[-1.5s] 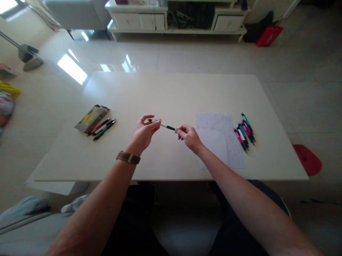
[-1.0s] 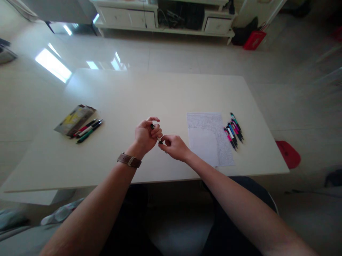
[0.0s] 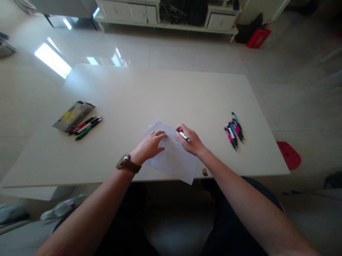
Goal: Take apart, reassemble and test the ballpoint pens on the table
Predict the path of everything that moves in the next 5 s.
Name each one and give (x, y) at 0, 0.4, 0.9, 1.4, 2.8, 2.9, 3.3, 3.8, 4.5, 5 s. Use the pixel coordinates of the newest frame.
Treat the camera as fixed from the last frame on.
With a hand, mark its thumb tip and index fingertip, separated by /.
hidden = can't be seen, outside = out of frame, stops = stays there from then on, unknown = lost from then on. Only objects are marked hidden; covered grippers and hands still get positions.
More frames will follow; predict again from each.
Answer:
white pen with black grip: (183, 135) (180, 141) (177, 149) (174, 151) (168, 145) (168, 145) (169, 150) (177, 151) (214, 124) (232, 131)
scribbled sheet of paper: (172, 152) (176, 165) (175, 169) (176, 168) (176, 167) (176, 167) (175, 167) (181, 138) (201, 134) (201, 133)
left hand: (164, 147)/(170, 137) (157, 143)/(160, 134) (159, 151)/(167, 136) (160, 147)/(167, 135) (161, 145)/(166, 135) (160, 142)/(165, 134) (158, 142)/(164, 136) (158, 138)/(162, 129) (160, 140)/(163, 133) (164, 141)/(167, 135)
right hand: (177, 133)/(176, 132) (174, 139)/(174, 140) (168, 148)/(168, 148) (167, 153)/(168, 154) (168, 142)/(168, 144) (165, 146)/(167, 144) (163, 155)/(171, 151) (174, 154)/(177, 143) (217, 133)/(210, 128) (233, 138)/(228, 136)

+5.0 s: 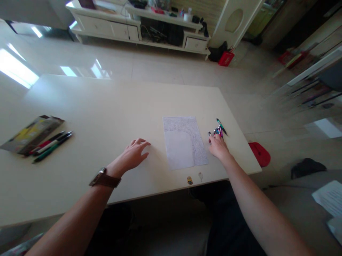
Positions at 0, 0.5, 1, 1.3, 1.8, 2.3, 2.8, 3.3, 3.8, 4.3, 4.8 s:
scribbled sheet of paper: (185, 142) (185, 139) (187, 134) stops
green pen barrel: (52, 149) (52, 149) (52, 149) (51, 153) (86, 148) (132, 147) (133, 148) (131, 147) (122, 147) (119, 146) (114, 146)
black pen grip section: (64, 139) (64, 139) (64, 139) (65, 143) (91, 140) (145, 145) (149, 147) (150, 145) (147, 144) (154, 134) (160, 134)
small silver pen tip: (71, 134) (71, 134) (71, 134) (72, 138) (94, 135) (150, 144) (154, 145) (155, 144) (152, 143) (160, 130) (166, 131)
left hand: (147, 153)/(150, 146) (146, 153)/(149, 147) (93, 150)/(76, 142) (78, 155)/(58, 147) (83, 156)/(87, 144) (140, 148)/(144, 148) (141, 149)/(145, 150) (142, 148)/(146, 149) (140, 147)/(143, 148) (141, 147)/(143, 146) (128, 147)/(131, 144)
right hand: (213, 144)/(209, 143) (181, 151)/(185, 139) (172, 146)/(170, 140) (164, 146)/(163, 143) (166, 150)/(165, 143) (148, 139)/(151, 149) (151, 142)/(154, 145) (152, 142)/(155, 145) (149, 142)/(153, 142) (151, 135)/(155, 134) (155, 134)/(159, 134)

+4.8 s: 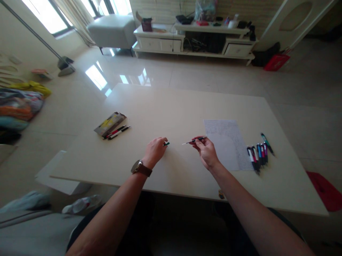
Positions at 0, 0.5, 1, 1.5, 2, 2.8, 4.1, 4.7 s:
black pen grip section: (199, 139) (195, 141) (198, 142) (195, 146) (189, 150) (180, 150) (178, 151) (173, 153)
thin pen ink refill: (190, 142) (186, 145) (186, 146) (170, 148) (172, 147) hidden (171, 147) (171, 147)
small silver pen tip: (205, 138) (201, 139) (199, 138) (193, 142) (190, 146) (185, 151) stops
left hand: (166, 146)/(168, 143) (182, 150)/(183, 151) (180, 150)/(181, 152) (163, 152)/(164, 153) (168, 149)/(169, 149) (179, 151)/(179, 150) (173, 150)/(172, 157) (171, 154)/(171, 154)
right hand: (195, 139)/(196, 139) (192, 140)/(193, 141) (192, 141)/(194, 143) (188, 147)/(189, 148) (184, 148)/(182, 151) (183, 146)/(185, 158) (183, 152)/(185, 152) (184, 153)/(181, 150)

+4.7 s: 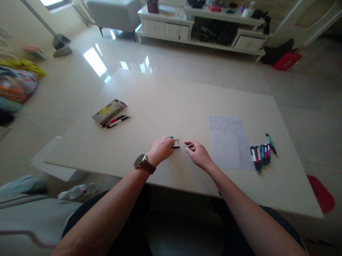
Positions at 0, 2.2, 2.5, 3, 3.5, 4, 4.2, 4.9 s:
left hand: (173, 148)/(173, 148) outside outside/(201, 251) (170, 253)/(173, 222) (131, 215)/(122, 192) (142, 212)/(129, 192) stops
right hand: (187, 148)/(184, 144) (184, 214)/(181, 214) (224, 254)/(217, 244) (241, 251)/(247, 226) (268, 243)/(270, 221) (266, 242)/(269, 221) (265, 243)/(268, 221) (264, 243)/(266, 221)

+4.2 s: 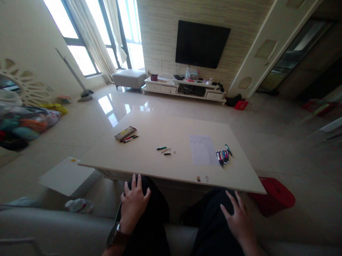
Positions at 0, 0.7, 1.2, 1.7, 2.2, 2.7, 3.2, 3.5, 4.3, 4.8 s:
left hand: (146, 188)/(139, 176) (146, 188)/(140, 176) (146, 188)/(140, 176) (146, 188)/(140, 176) (146, 188)/(140, 176) (146, 188)/(140, 176) (146, 188)/(140, 176) (146, 188)/(140, 176) (146, 188)/(140, 176) (153, 169)/(154, 169)
right hand: (224, 204)/(227, 193) (224, 204)/(227, 193) (225, 204)/(227, 194) (225, 204)/(227, 193) (224, 204)/(227, 193) (225, 204)/(227, 193) (225, 204)/(227, 193) (225, 204)/(227, 193) (224, 204)/(227, 193) (198, 164)/(196, 164)

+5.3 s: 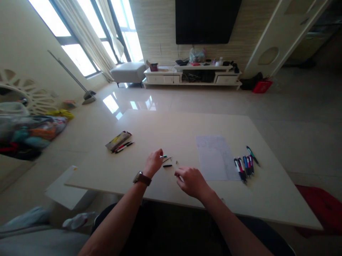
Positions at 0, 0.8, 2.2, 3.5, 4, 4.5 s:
green pen barrel: (163, 157) (162, 156) (179, 161) (179, 161) (170, 154) (167, 162)
thin pen ink refill: (167, 160) (167, 160) (185, 157) (185, 159) (176, 149) (172, 159)
left hand: (162, 158)/(163, 156) (164, 162)/(164, 160) (185, 162)/(186, 166) (184, 161)/(186, 163) (174, 153)/(175, 157) (170, 168)/(169, 167)
right hand: (179, 178)/(178, 178) (180, 180)/(178, 183) (183, 153)/(184, 157) (182, 157)/(184, 161) (181, 158)/(183, 153) (186, 160)/(186, 163)

